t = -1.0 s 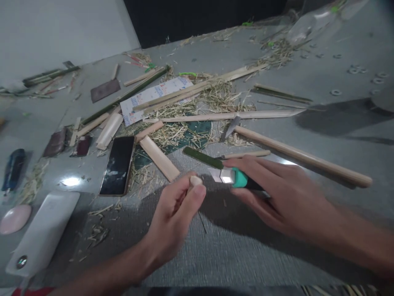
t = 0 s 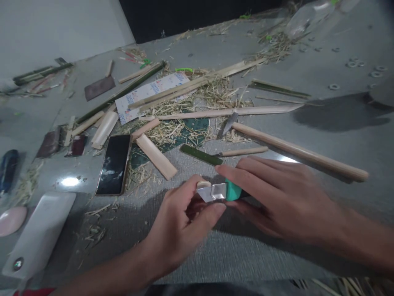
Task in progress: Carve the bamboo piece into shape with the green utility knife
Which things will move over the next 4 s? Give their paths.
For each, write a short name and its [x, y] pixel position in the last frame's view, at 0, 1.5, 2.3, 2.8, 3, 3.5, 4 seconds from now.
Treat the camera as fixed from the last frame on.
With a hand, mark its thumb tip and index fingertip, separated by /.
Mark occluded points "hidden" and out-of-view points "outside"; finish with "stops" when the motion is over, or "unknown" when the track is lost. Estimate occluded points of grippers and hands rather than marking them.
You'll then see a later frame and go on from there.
green utility knife: [233, 192] [227, 209] [226, 205] [224, 203] [232, 190] [227, 202] [236, 174]
small carved bamboo piece: [203, 184] [197, 199] [195, 195] [194, 195] [192, 202] [197, 191] [195, 187]
left hand: [219, 204]/[207, 209] [252, 225]/[201, 231] [239, 219]/[205, 220] [227, 209]/[198, 229] [222, 202]/[197, 224] [236, 214]/[203, 217] [209, 187]/[206, 209]
right hand: [226, 198]/[220, 177] [219, 214]/[212, 196] [223, 212]/[208, 187] [223, 206]/[213, 178] [226, 197]/[215, 169] [227, 205]/[213, 190] [229, 184]/[220, 161]

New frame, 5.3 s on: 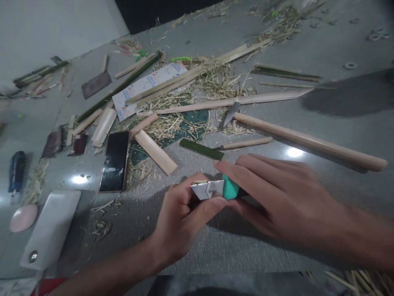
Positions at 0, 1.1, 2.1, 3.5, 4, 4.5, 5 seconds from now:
green utility knife: [230, 189] [228, 189] [231, 178] [227, 187] [228, 184] stops
small carved bamboo piece: [197, 183] [195, 183] [190, 186] [199, 180] [197, 177] [197, 189] [202, 176]
left hand: [224, 195]/[205, 209] [228, 194]/[205, 208] [223, 191]/[201, 204] [218, 191]/[210, 208] [222, 191]/[214, 197] [214, 188]/[209, 209] [220, 188]/[214, 199]
right hand: [222, 200]/[218, 175] [225, 196]/[219, 180] [225, 186]/[217, 165] [223, 192]/[218, 171] [228, 188]/[220, 171] [227, 186]/[220, 159] [230, 186]/[219, 171]

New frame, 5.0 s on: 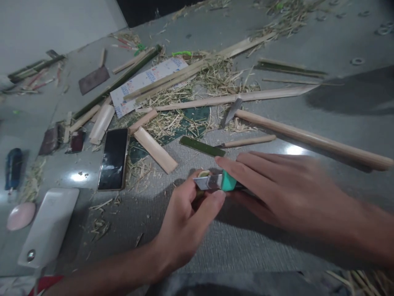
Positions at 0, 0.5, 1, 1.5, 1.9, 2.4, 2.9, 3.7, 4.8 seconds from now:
green utility knife: [228, 182] [240, 160] [231, 176] [230, 181] [229, 185] [255, 148] [228, 183] [225, 179] [235, 174]
small carved bamboo piece: [203, 174] [202, 179] [198, 167] [198, 173] [197, 176] [192, 181] [193, 185] [190, 181] [200, 168]
left hand: [222, 187]/[216, 198] [212, 179]/[214, 201] [201, 171]/[203, 189] [218, 185]/[207, 193] [222, 187]/[205, 199] [211, 178]/[190, 203] [225, 189]/[204, 200] [218, 179]/[200, 193] [203, 172]/[203, 183]
right hand: [232, 185]/[220, 169] [234, 171]/[231, 148] [229, 183]/[221, 161] [229, 191]/[217, 166] [227, 195]/[219, 170] [240, 159]/[233, 132] [224, 192]/[215, 170] [222, 184]/[215, 162] [227, 187]/[217, 159]

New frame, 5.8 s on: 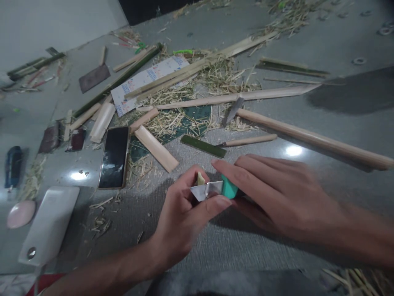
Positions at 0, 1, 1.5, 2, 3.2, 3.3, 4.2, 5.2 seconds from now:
green utility knife: [229, 189] [226, 187] [238, 179] [234, 192] [231, 192] [230, 194] [235, 190] [231, 198]
small carved bamboo piece: [200, 178] [197, 177] [195, 185] [200, 185] [202, 185] [204, 186] [198, 198] [202, 193]
left hand: [233, 196]/[204, 198] [226, 190]/[197, 199] [238, 208]/[200, 203] [241, 203]/[203, 207] [252, 224]/[216, 210] [251, 222]/[214, 212] [257, 239]/[213, 215] [250, 220]/[215, 228]
right hand: [224, 194]/[216, 171] [224, 191]/[214, 168] [230, 192]/[220, 164] [228, 205]/[221, 183] [224, 205]/[216, 181] [225, 202]/[218, 183] [229, 207]/[218, 174] [227, 206]/[217, 181]

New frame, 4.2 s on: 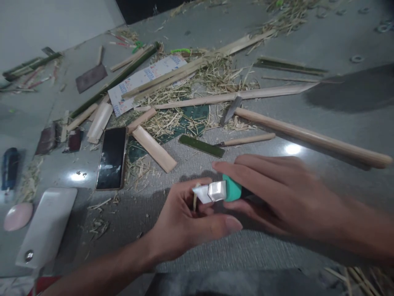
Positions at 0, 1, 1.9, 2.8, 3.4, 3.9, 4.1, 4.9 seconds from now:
green utility knife: [232, 190] [228, 199] [229, 200] [241, 174] [224, 187] [223, 189] [223, 189] [218, 189]
small carved bamboo piece: [195, 199] [199, 193] [196, 194] [189, 186] [189, 176] [193, 178] [194, 178] [191, 176]
left hand: [254, 240]/[211, 215] [248, 220]/[212, 229] [253, 232]/[207, 224] [204, 182]/[205, 202] [222, 202]/[213, 176] [216, 191]/[226, 167] [212, 190]/[224, 171] [205, 186]/[210, 165]
right hand: [227, 207]/[216, 174] [225, 207]/[215, 181] [225, 213]/[211, 186] [232, 184]/[219, 163] [223, 199]/[209, 159] [221, 201]/[206, 150] [222, 201]/[207, 154] [221, 197]/[203, 156]

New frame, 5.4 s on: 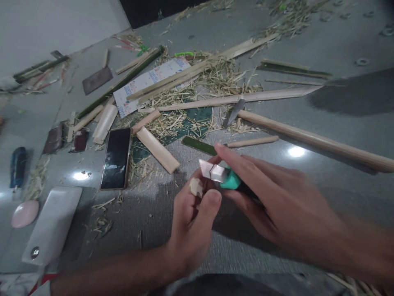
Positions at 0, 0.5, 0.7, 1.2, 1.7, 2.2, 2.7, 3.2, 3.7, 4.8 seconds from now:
green utility knife: [231, 180] [237, 170] [236, 170] [235, 172] [235, 172] [235, 173] [235, 173] [235, 173] [243, 161] [237, 187]
small carved bamboo piece: [196, 187] [198, 187] [197, 186] [198, 186] [198, 186] [197, 186] [198, 187] [201, 188] [201, 174] [201, 180]
left hand: [213, 184]/[225, 171] [190, 181]/[219, 172] [188, 171]/[218, 173] [190, 176]/[218, 173] [190, 173]/[217, 177] [190, 171]/[215, 174] [189, 171]/[214, 176] [192, 176]/[216, 175] [200, 169]/[214, 187] [234, 193]/[210, 200]
right hand: [228, 189]/[214, 149] [232, 180]/[219, 148] [232, 180]/[218, 149] [230, 181]/[215, 151] [231, 182]/[218, 153] [232, 181]/[219, 153] [232, 182]/[219, 153] [232, 182]/[219, 154] [239, 169]/[223, 142] [235, 195]/[220, 174]

